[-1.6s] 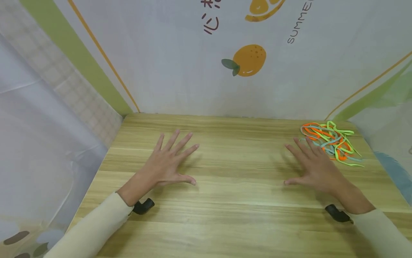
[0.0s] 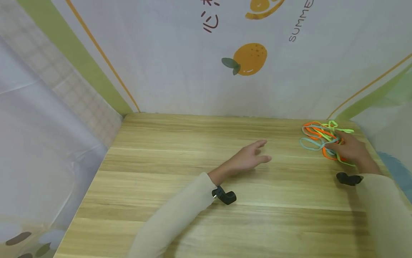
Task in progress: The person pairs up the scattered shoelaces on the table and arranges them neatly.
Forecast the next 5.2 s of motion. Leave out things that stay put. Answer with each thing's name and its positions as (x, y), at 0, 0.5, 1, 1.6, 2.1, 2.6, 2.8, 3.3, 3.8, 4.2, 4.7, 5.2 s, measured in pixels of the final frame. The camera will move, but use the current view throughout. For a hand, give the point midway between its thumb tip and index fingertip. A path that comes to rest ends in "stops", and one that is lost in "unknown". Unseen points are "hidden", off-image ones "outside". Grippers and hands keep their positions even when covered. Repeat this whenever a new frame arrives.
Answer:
tangled bunch of colorful shoelaces: (326, 140) (315, 142) (295, 149) (271, 158) (253, 167) (243, 176) (240, 179) (235, 185) (237, 187) (239, 188) stops
light blue shoelace: (321, 146) (312, 151) (296, 159) (276, 172) (261, 184) (249, 196) (246, 199) (236, 206) (233, 207) stops
left hand: (267, 148) (265, 150) (260, 151) (248, 155) (232, 164) (221, 172) (217, 174) (209, 179) (209, 179) (209, 179) (219, 182) (219, 179)
right hand: (330, 135) (315, 141) (297, 149) (274, 162) (257, 171) (246, 180) (242, 182) (237, 188) (240, 187) (243, 179) (226, 177) (229, 177)

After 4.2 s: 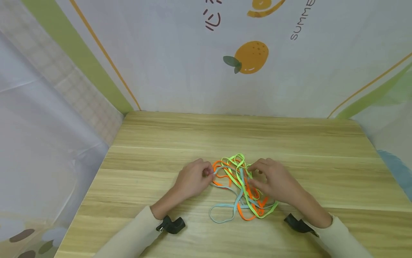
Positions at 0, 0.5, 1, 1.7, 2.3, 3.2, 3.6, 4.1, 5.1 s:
light blue shoelace: (229, 169) (228, 176) (229, 174) (231, 169) (234, 168) (236, 162) (239, 161) (242, 157) (245, 154)
left hand: (210, 177) (220, 180) (221, 177) (216, 172) (199, 160) (172, 151) (163, 149) (157, 147) (148, 148)
right hand: (245, 177) (228, 175) (231, 175) (242, 173) (259, 180) (293, 176) (310, 175) (321, 169) (336, 164)

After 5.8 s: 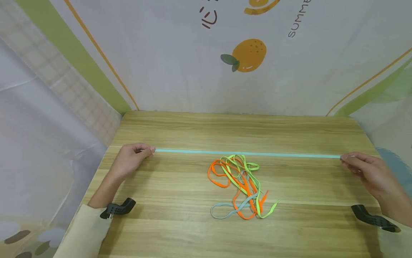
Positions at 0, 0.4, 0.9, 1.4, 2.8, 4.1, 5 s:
light blue shoelace: (247, 153) (247, 150) (248, 144) (247, 140) (244, 125) (242, 128) (240, 127)
left hand: (150, 151) (150, 147) (156, 139) (158, 136) (165, 123) (171, 125) (164, 124)
right hand: (340, 159) (338, 157) (334, 152) (329, 149) (317, 132) (311, 130) (311, 132)

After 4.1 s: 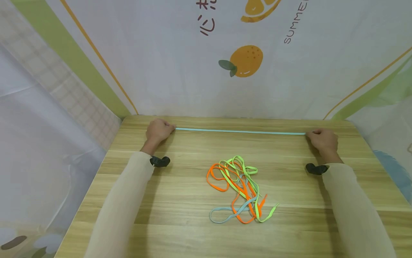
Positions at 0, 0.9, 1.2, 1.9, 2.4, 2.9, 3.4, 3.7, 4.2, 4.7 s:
left hand: (170, 129) (164, 128) (161, 129) (173, 127) (190, 139) (209, 166) (219, 195) (221, 213) (218, 222) (219, 221)
right hand: (309, 133) (309, 135) (312, 136) (307, 136) (289, 143) (269, 162) (254, 186) (252, 197) (250, 203) (242, 209)

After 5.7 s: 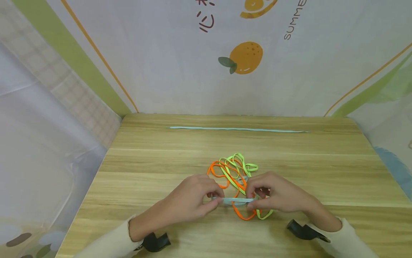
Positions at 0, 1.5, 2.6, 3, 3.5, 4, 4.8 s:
light blue shoelace: (236, 200) (245, 175) (247, 162) (247, 159) (246, 158) (247, 158) (249, 155)
left hand: (219, 202) (195, 175) (174, 160) (170, 158) (166, 156) (162, 154) (158, 153)
right hand: (247, 207) (290, 183) (316, 169) (318, 167) (323, 165) (327, 165) (336, 160)

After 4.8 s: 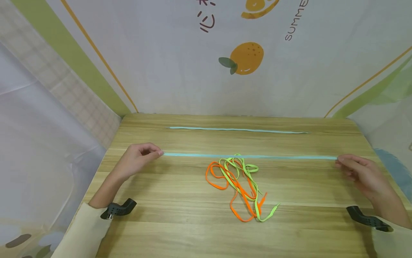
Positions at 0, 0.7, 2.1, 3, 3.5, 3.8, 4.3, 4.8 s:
light blue shoelace: (249, 156) (250, 153) (243, 138) (240, 133) stops
left hand: (158, 153) (155, 150) (155, 136) (159, 131) (160, 132) (160, 132) (162, 131) (164, 131)
right hand: (336, 161) (340, 157) (323, 142) (312, 136) (311, 135) (310, 135) (308, 135) (306, 136)

